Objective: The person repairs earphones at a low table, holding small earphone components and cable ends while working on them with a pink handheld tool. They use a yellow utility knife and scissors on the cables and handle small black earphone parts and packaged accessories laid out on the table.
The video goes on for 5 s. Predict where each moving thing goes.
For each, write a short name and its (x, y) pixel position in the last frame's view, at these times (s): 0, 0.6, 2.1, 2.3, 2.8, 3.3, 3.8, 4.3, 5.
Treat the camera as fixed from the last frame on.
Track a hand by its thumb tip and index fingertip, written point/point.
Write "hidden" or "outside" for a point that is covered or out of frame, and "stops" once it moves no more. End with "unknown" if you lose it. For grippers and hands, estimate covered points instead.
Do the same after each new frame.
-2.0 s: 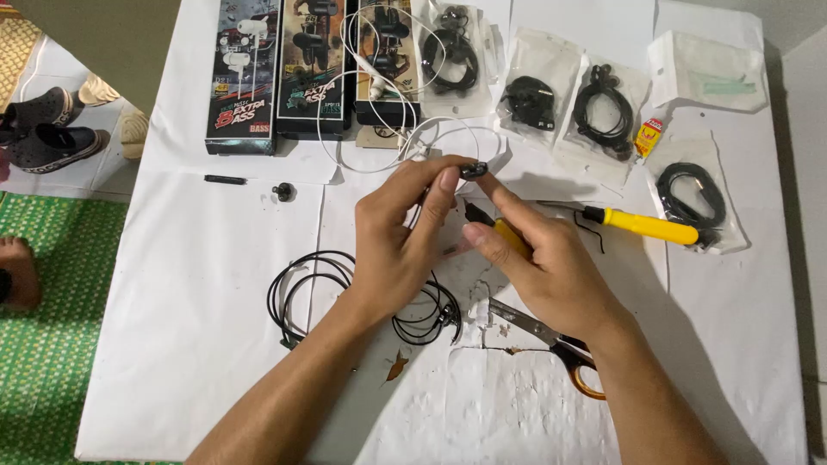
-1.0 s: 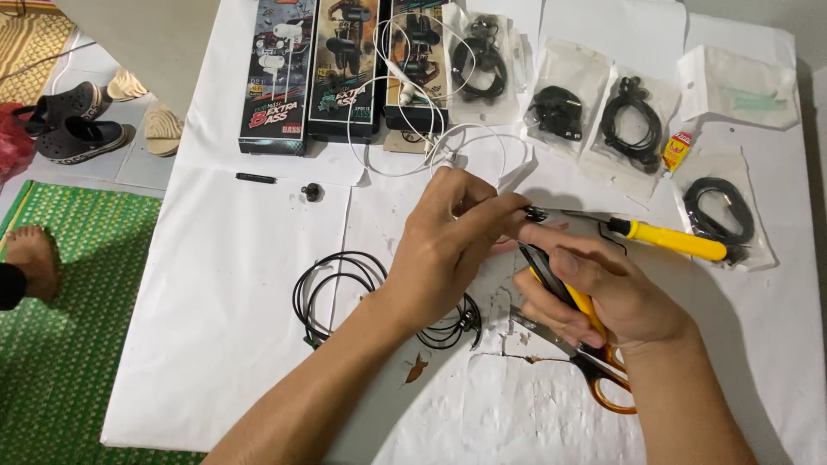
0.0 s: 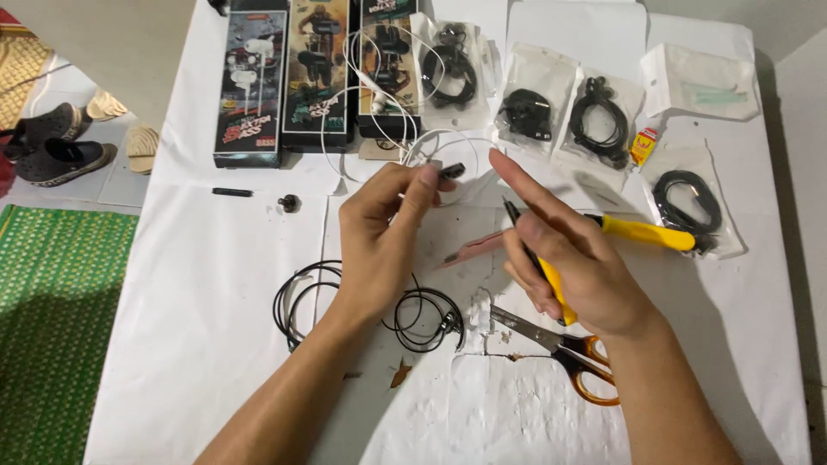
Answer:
black wired earphone with open earbud housing: (451, 171) (476, 201) (479, 199) (470, 195) (471, 198) (476, 197) (478, 192) (492, 192) (483, 206)
yellow and black utility knife: (548, 269) (530, 271) (527, 223) (513, 220) (505, 227) (509, 228) (518, 240) (515, 225) (523, 240)
left hand: (432, 179)/(452, 189) (463, 202)/(469, 219) (465, 203)/(473, 194) (456, 197)/(462, 189) (457, 200)/(467, 198) (461, 200)/(471, 198) (459, 199)/(474, 196) (473, 210)/(489, 211) (491, 234)/(493, 224)
right hand: (526, 221)/(490, 157) (503, 239)/(478, 178) (508, 212)/(490, 176) (502, 224)/(487, 176) (488, 239)/(477, 178) (492, 234)/(482, 176) (486, 242)/(481, 175) (498, 235)/(492, 169) (493, 239)/(484, 178)

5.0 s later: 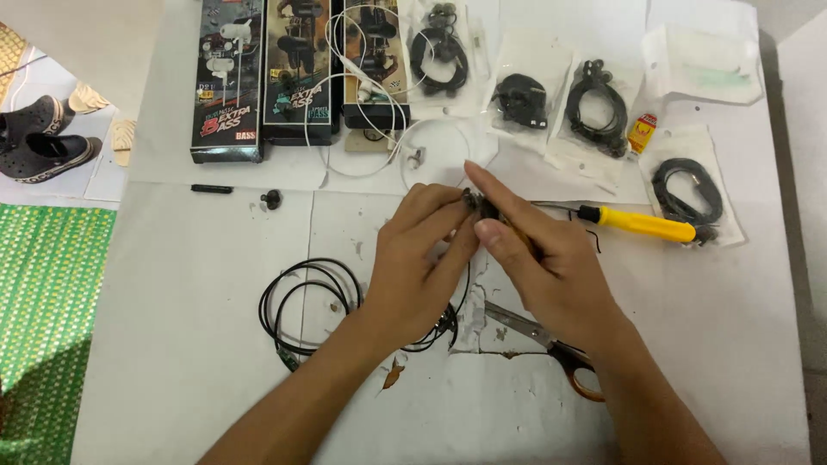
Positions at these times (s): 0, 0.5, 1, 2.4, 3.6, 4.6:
left hand: (480, 228)/(483, 218) (479, 227)/(478, 215) (481, 229)/(475, 225) (468, 236)/(468, 230) (471, 229)/(478, 221) (475, 239)/(475, 228)
right hand: (483, 234)/(473, 169) (484, 239)/(472, 172) (483, 246)/(463, 185) (475, 238)/(467, 184) (498, 229)/(479, 168) (486, 236)/(466, 181)

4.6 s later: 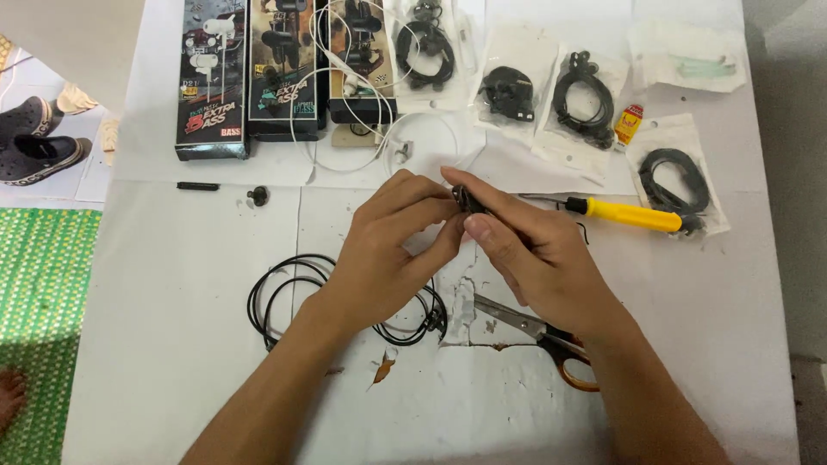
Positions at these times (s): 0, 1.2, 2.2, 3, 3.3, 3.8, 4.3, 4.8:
yellow and black utility knife: (499, 225) (502, 229) (496, 245) (492, 244) (495, 244) (500, 248) (502, 252) (497, 242)
left hand: (463, 231)/(463, 221) (448, 205)/(461, 213) (433, 204)/(439, 242) (428, 198)/(412, 238) (434, 204)/(444, 236) (439, 209)/(458, 242) (442, 218)/(458, 241) (447, 219)/(464, 250)
right hand: (473, 228)/(452, 173) (465, 232)/(452, 166) (453, 252)/(443, 173) (451, 250)/(440, 178) (457, 248)/(444, 177) (460, 255)/(449, 174) (463, 263)/(444, 191) (464, 253)/(446, 187)

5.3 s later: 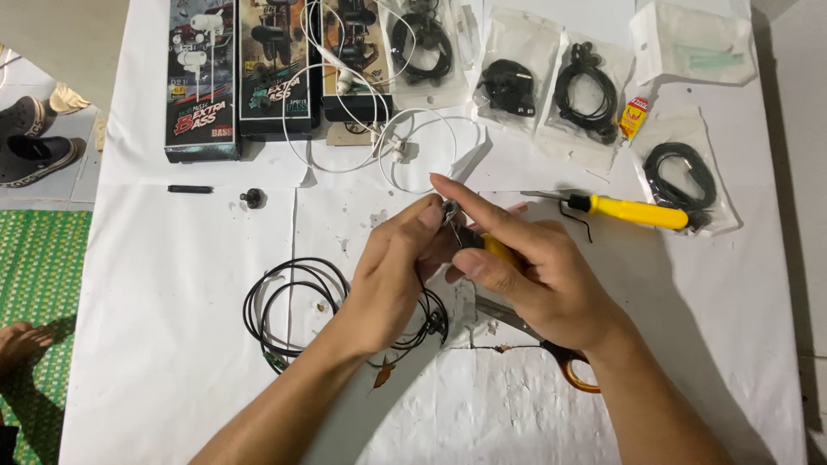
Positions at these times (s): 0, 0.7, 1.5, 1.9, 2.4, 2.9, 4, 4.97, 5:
black wired earphone with open earbud housing: (448, 209) (449, 214) (462, 203) (463, 199) (462, 199) (460, 199) (451, 174) (463, 183) (462, 184)
yellow and black utility knife: (499, 252) (504, 248) (513, 236) (509, 233) (509, 239) (500, 231) (511, 224) (514, 237) (514, 238)
left hand: (430, 211)/(459, 242) (427, 200)/(415, 249) (445, 218)/(459, 222) (461, 227)/(480, 200) (456, 226)/(471, 193) (452, 216)/(470, 190) (441, 203)/(459, 162) (447, 214)/(463, 173) (448, 216)/(462, 173)
right hand: (461, 267)/(442, 185) (465, 257)/(445, 184) (483, 245)/(459, 176) (478, 238)/(456, 173) (464, 248)/(456, 164) (467, 232)/(453, 173) (476, 225)/(471, 153) (469, 236)/(467, 156) (470, 236)/(467, 157)

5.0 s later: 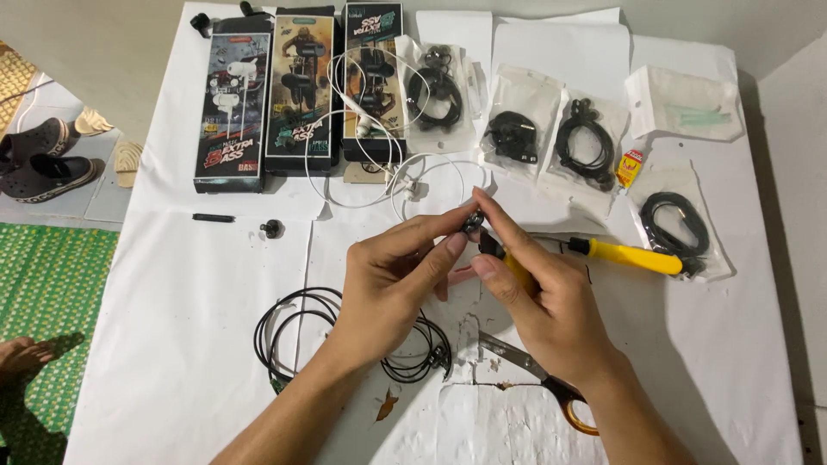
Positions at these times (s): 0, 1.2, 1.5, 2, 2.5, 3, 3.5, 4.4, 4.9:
black wired earphone with open earbud housing: (473, 221) (458, 218) (461, 221) (467, 234) (451, 234) (448, 234) (447, 240) (466, 230) (467, 229)
yellow and black utility knife: (518, 271) (517, 269) (520, 273) (519, 275) (497, 289) (498, 277) (496, 281) (511, 264) (513, 268)
left hand: (459, 249)/(473, 211) (432, 224)/(460, 234) (439, 222)/(460, 240) (448, 233)/(464, 247) (434, 224)/(450, 224) (435, 231)/(440, 223) (438, 230)/(447, 222) (455, 249)/(457, 223) (454, 245)/(459, 222)
right hand: (478, 268)/(477, 197) (476, 278)/(484, 193) (479, 275)/(480, 200) (476, 279)/(476, 205) (454, 300)/(453, 224) (465, 283)/(459, 204) (463, 284)/(449, 227) (479, 267)/(465, 204) (474, 267)/(466, 201)

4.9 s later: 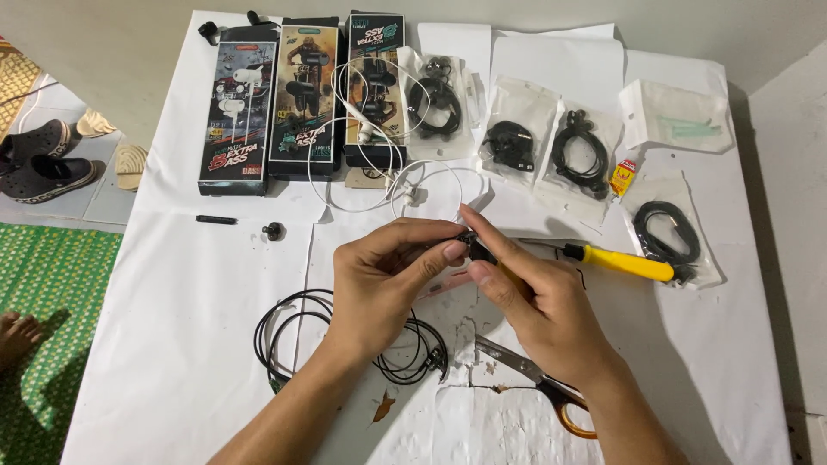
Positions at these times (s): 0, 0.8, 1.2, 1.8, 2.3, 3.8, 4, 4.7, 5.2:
black wired earphone with open earbud housing: (467, 238) (464, 240) (464, 247) (451, 231) (439, 220) (406, 214) (414, 211) (426, 206) (433, 216)
yellow and black utility knife: (512, 276) (507, 279) (505, 276) (505, 276) (518, 280) (487, 281) stops
left hand: (454, 253)/(459, 231) (449, 247)/(458, 230) (453, 247)/(460, 234) (436, 232)/(445, 221) (417, 220)/(432, 202) (413, 230)/(424, 192) (420, 233)/(409, 178) (429, 229)/(429, 187) (434, 235)/(439, 205)
right hand: (474, 275)/(466, 211) (473, 276)/(462, 214) (470, 276)/(461, 212) (465, 275)/(465, 209) (475, 281)/(483, 211) (471, 204)/(440, 229) (483, 200)/(457, 250) (479, 216)/(452, 248) (474, 218)/(462, 262)

